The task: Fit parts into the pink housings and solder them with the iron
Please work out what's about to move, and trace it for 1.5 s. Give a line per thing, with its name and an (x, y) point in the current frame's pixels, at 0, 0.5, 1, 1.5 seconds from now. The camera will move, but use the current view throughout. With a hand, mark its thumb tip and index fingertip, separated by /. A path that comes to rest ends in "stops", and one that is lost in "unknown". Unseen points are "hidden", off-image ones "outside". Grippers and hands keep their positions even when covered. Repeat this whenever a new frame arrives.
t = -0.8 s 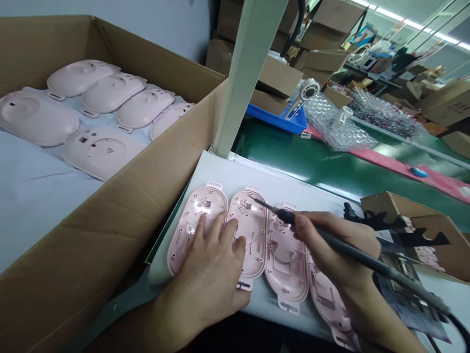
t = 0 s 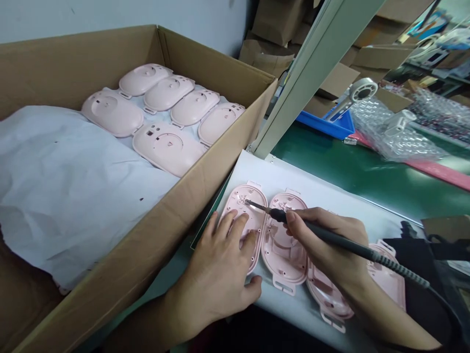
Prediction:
left hand: (261, 273)/(258, 234) (255, 266)/(258, 233) stops

